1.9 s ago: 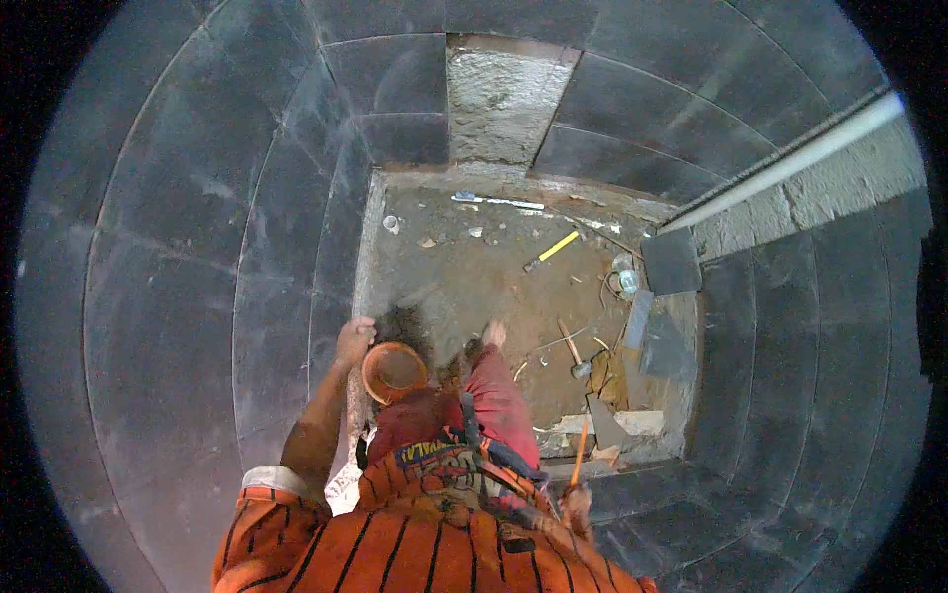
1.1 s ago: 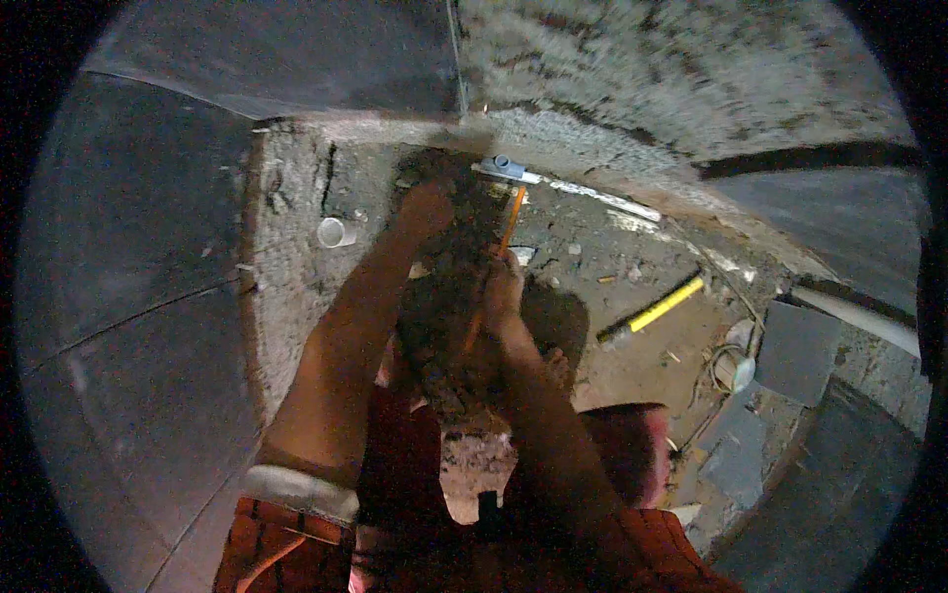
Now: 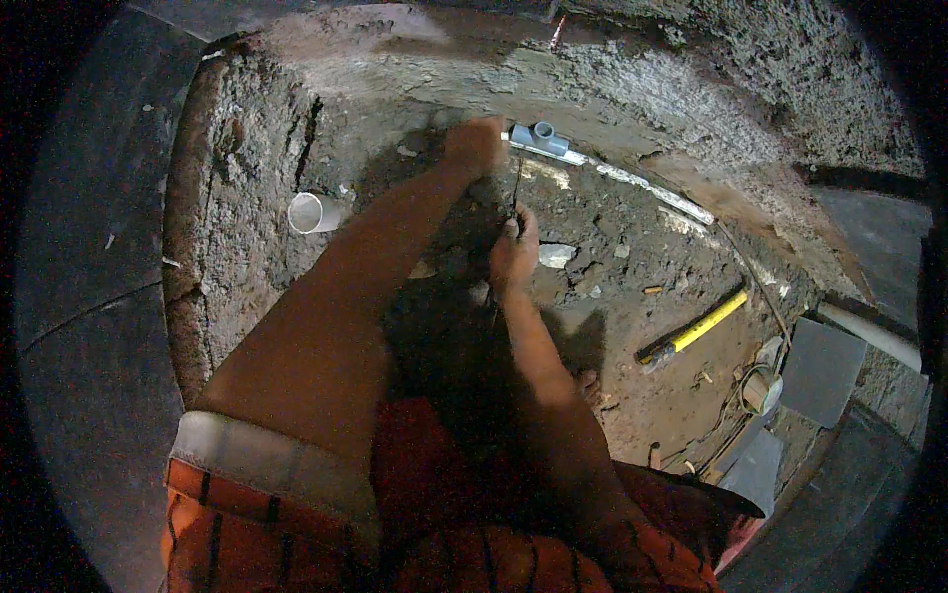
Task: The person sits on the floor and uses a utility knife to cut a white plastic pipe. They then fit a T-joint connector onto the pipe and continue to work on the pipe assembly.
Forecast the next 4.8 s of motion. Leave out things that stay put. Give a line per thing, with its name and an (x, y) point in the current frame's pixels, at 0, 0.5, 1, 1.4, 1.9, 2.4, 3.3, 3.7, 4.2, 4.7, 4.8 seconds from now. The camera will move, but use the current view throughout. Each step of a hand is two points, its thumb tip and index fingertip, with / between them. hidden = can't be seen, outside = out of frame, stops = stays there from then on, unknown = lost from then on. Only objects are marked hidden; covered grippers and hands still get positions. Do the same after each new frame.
orange hacksaw blade: (508, 237) (514, 236) (517, 235) (510, 233) (521, 236) (515, 227) (505, 211) (512, 201) stops
left hand: (500, 142)/(495, 132) (513, 139)/(507, 133) (518, 133)/(512, 133) (516, 137)/(510, 135) (519, 139)/(515, 140) (525, 143)/(512, 142) stops
right hand: (506, 212)/(512, 201) (510, 214)/(518, 204) (511, 211)/(523, 201) (505, 215)/(515, 200) (516, 216)/(528, 205) (513, 216)/(524, 205) (506, 216)/(527, 190) (510, 203)/(533, 172) (514, 197)/(532, 165) stops

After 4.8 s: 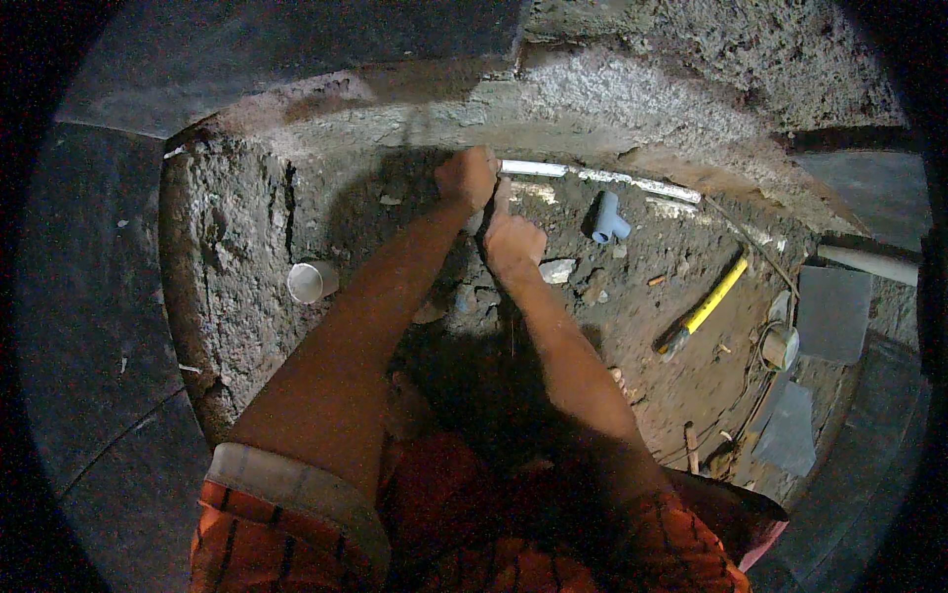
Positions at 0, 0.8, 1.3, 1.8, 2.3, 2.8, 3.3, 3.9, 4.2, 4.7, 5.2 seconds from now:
orange hacksaw blade: (496, 222) (499, 218) (500, 219) (501, 222) (492, 226) (508, 222) (518, 252) (526, 273) stops
blue-gray plastic T-joint connector: (607, 219) (607, 219) (607, 219) (607, 219) (607, 219) (607, 219) (607, 219) (617, 205) (532, 180) (511, 159) (502, 152)
left hand: (496, 160)/(485, 161) (496, 162)/(484, 166) (498, 160)/(485, 164) (498, 161)/(485, 164) (487, 160)/(475, 164) (502, 166)/(489, 166) (502, 152)/(498, 153) (469, 154)/(464, 154) (484, 157)/(488, 151) (482, 161)/(488, 156) (466, 153)/(475, 147)
right hand: (491, 215)/(505, 174) (495, 215)/(507, 176) (492, 213)/(505, 173) (497, 217)/(506, 178) (487, 219)/(496, 180) (501, 216)/(515, 174) (517, 235)/(538, 230) (606, 212)/(630, 224) (539, 198)/(558, 180) (527, 170)/(531, 148) (518, 162)/(525, 146)

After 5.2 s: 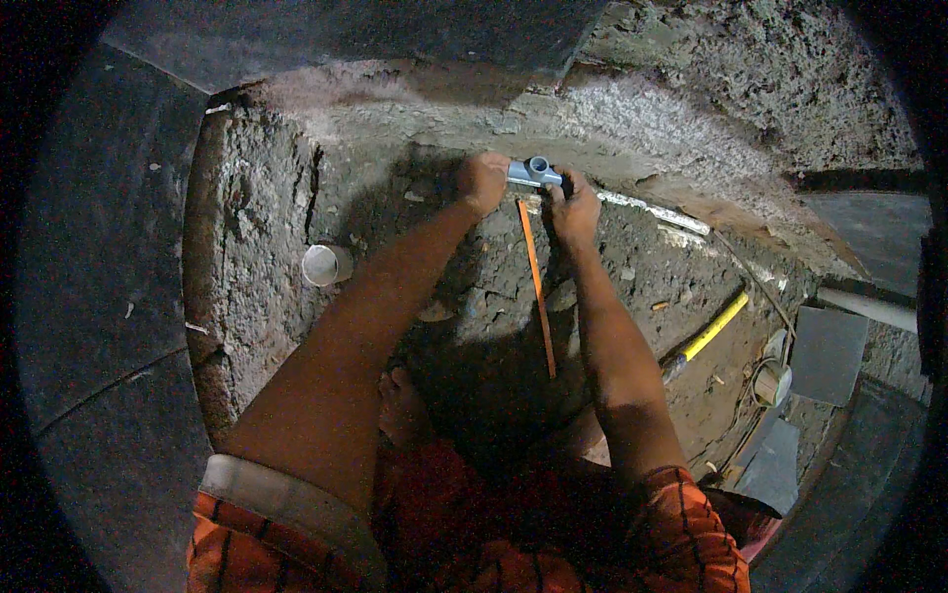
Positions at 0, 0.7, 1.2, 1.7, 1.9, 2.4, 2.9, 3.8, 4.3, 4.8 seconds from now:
blue-gray plastic T-joint connector: (535, 172) (541, 177) (541, 175) (535, 171) (550, 179) (552, 181) (552, 181) (548, 178) (545, 176) (552, 178)
left hand: (499, 168)/(508, 163) (509, 177)/(518, 171) (504, 173)/(512, 171) (491, 172)/(503, 168) (510, 187)/(520, 176) (517, 201)/(523, 186) (522, 191)/(525, 180) (514, 185)/(524, 175) (508, 188)/(523, 174) (516, 194)/(524, 176)
right hand: (548, 184)/(556, 170) (556, 188)/(565, 175) (553, 191)/(562, 175) (548, 186)/(557, 171) (559, 192)/(570, 179) stops

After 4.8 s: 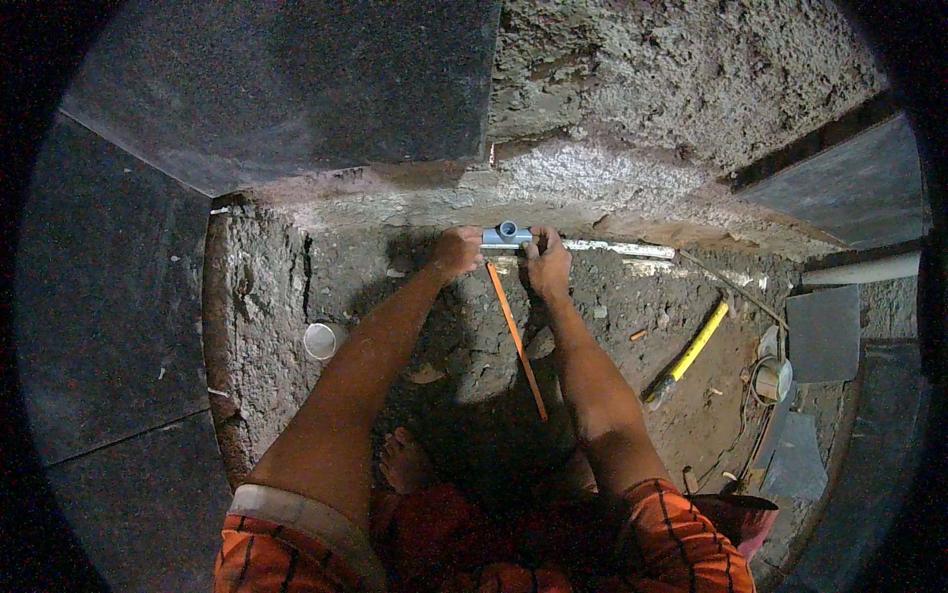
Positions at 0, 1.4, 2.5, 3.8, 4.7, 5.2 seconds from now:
orange hacksaw blade: (517, 341) (518, 339) (524, 288) (530, 270) (512, 264) (544, 269)
blue-gray plastic T-joint connector: (507, 234) (506, 233) (513, 235) (506, 235) (481, 235) (515, 238)
left hand: (480, 254)/(486, 235) (491, 248)/(478, 238) (495, 248)/(482, 241) (489, 248)/(476, 237) (475, 249)/(455, 229) (500, 249)/(485, 236)
right hand: (524, 243)/(533, 231) (506, 338)/(515, 324) (528, 250)/(533, 245) (518, 245)/(526, 240) (494, 235)/(503, 233) (525, 246)/(532, 242)

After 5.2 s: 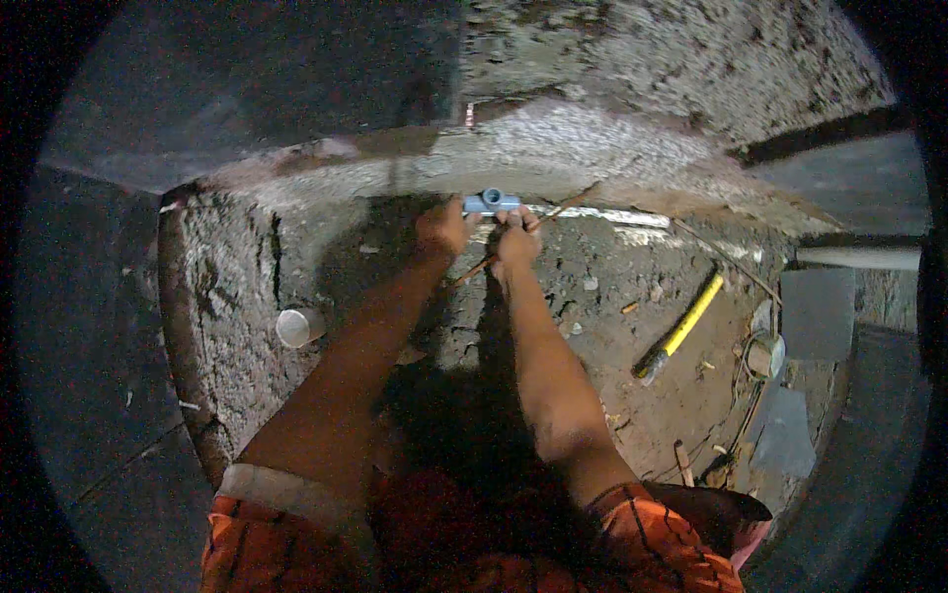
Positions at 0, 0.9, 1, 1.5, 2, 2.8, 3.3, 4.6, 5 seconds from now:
orange hacksaw blade: (524, 234) (514, 237) (514, 237) (516, 240) (515, 240) (486, 233) (487, 234) (500, 245) (502, 242)
blue-gray plastic T-joint connector: (492, 202) (484, 200) (486, 200) (490, 201) (489, 201) (458, 201) (463, 202) (476, 206) (479, 203)
left hand: (475, 215)/(459, 202) (468, 217)/(452, 197) (468, 217)/(453, 197) (473, 216)/(461, 199) (472, 216)/(458, 195) (443, 214)/(427, 199) (452, 214)/(433, 199) (465, 221)/(447, 210) (471, 216)/(456, 203)
right hand: (502, 210)/(509, 205) (502, 210)/(506, 205) (503, 210)/(508, 205) (507, 211)/(511, 206) (507, 210)/(509, 205) (480, 203)/(479, 197) (481, 202)/(483, 204) (496, 215)/(498, 209) (501, 211)/(503, 206)

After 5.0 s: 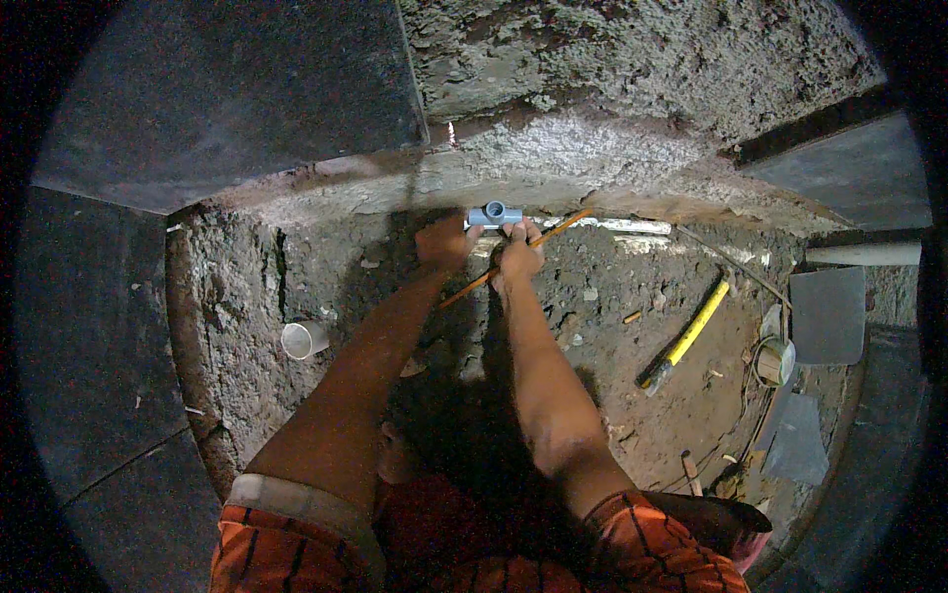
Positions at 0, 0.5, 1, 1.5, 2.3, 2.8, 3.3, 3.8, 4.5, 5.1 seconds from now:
orange hacksaw blade: (517, 255) (523, 253) (521, 254) (523, 253) (525, 251) (517, 251) (525, 251) (516, 261) (501, 276) (500, 274)
blue-gray plastic T-joint connector: (495, 215) (500, 213) (499, 213) (500, 211) (502, 212) (494, 212) (501, 212) (658, 314) (641, 341) (641, 341)
right hand: (517, 223)/(519, 218) (515, 221)/(517, 216) (517, 223)/(519, 216) (518, 223)/(520, 216) (520, 221)/(521, 218) (516, 222)/(518, 217) (522, 223)/(522, 216) (638, 305)/(639, 301) (483, 270)/(502, 236) (490, 275)/(509, 233)

